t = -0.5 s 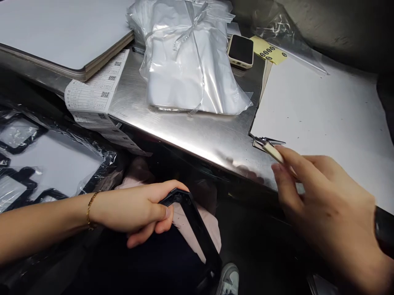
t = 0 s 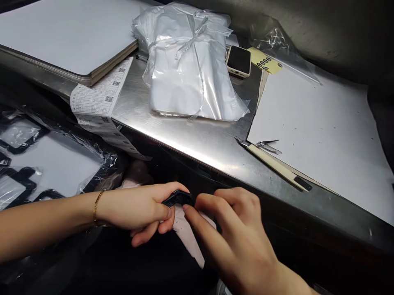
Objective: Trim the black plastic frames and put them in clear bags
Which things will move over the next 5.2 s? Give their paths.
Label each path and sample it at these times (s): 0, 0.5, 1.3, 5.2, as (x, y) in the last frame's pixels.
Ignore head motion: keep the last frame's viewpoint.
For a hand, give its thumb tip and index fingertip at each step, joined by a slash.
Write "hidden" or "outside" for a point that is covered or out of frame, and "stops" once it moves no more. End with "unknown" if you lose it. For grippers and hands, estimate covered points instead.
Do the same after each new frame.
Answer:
black plastic frame: (182, 201) (173, 198) (168, 212) (156, 213)
left hand: (169, 209)/(191, 198) (165, 208)/(185, 205) (156, 205)/(166, 196) (153, 194)/(153, 175)
right hand: (204, 214)/(191, 210) (180, 210)/(177, 215) (195, 243)/(196, 239) (181, 170)/(176, 175)

